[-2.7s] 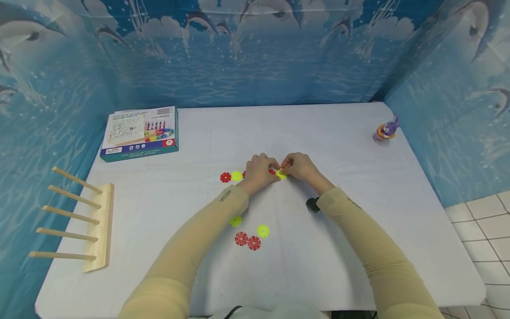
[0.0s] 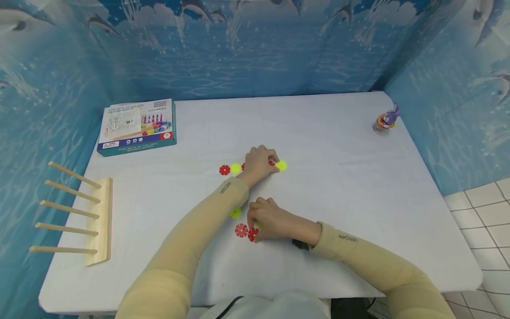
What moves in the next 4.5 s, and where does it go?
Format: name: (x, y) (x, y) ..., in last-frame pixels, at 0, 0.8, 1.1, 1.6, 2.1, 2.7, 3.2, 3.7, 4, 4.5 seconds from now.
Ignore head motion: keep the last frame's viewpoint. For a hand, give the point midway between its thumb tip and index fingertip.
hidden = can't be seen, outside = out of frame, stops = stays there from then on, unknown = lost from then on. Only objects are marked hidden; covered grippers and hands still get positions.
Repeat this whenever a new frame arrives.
red plastic snowflake disc: (253, 234) (276, 194) (291, 174) (295, 164) stops
left hand: (286, 166) (286, 167) (286, 167) (286, 167) (286, 167) (286, 167) (286, 167) (293, 166) stops
right hand: (261, 237) (286, 194) (299, 171) (303, 160) stops

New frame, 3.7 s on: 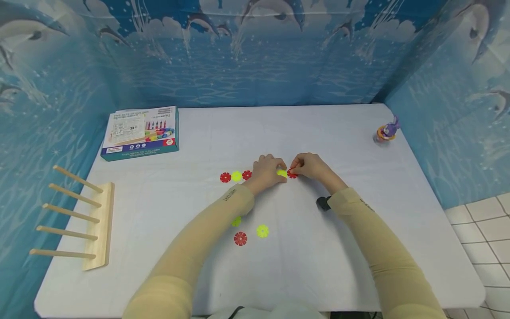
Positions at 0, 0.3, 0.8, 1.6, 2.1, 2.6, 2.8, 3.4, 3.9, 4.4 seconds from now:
yellow plastic snowflake disc: (263, 231) (263, 231) (263, 231) (263, 231) (263, 231) (262, 230) (263, 231) (282, 208) (306, 171) (304, 171)
right hand: (300, 171) (300, 171) (301, 171) (303, 169) (285, 210) (268, 232) (270, 233) (294, 208) (317, 173) (315, 170)

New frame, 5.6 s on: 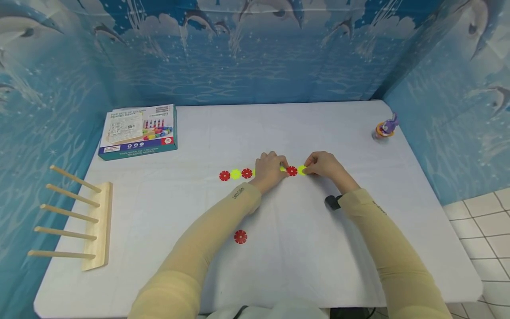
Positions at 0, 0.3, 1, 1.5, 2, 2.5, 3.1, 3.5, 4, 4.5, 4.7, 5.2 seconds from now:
red plastic snowflake disc: (241, 237) (241, 237) (241, 237) (241, 237) (241, 237) (241, 237) (241, 237) (241, 237) (241, 239) (240, 241) (239, 244) (282, 207)
left hand: (296, 172) (300, 171) (308, 170) stops
right hand: (313, 169) (314, 169) (314, 169) (315, 171) (270, 230) (247, 228) (251, 237) (252, 240) (252, 240) (252, 241) (251, 242) (295, 207)

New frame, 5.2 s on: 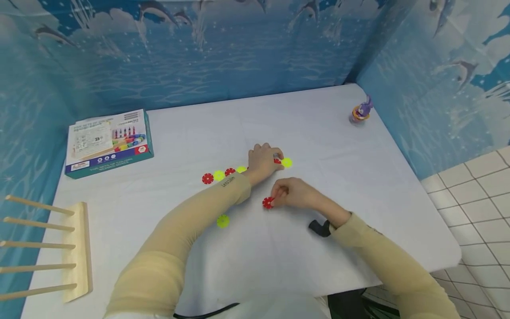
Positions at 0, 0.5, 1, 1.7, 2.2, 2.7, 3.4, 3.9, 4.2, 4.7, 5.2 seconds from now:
red plastic snowflake disc: (268, 203) (295, 161) (297, 158) stops
right hand: (281, 202) (307, 160) (308, 156) (309, 157) (309, 157) (308, 157) stops

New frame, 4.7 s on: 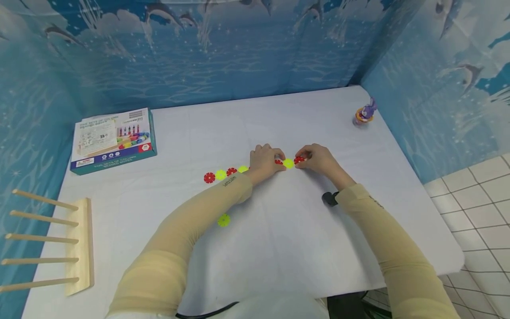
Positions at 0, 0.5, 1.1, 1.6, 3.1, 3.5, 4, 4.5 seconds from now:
right hand: (305, 161) (306, 161) (307, 161) (307, 161) (282, 191) (245, 215) (233, 222) (235, 228)

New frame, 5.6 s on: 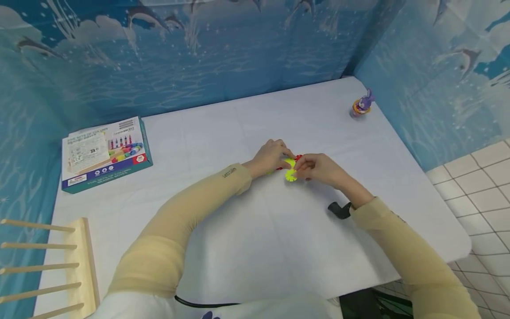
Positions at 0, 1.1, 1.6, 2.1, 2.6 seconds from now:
yellow plastic snowflake disc: (291, 175) (310, 156) stops
right hand: (302, 174) (321, 153) stops

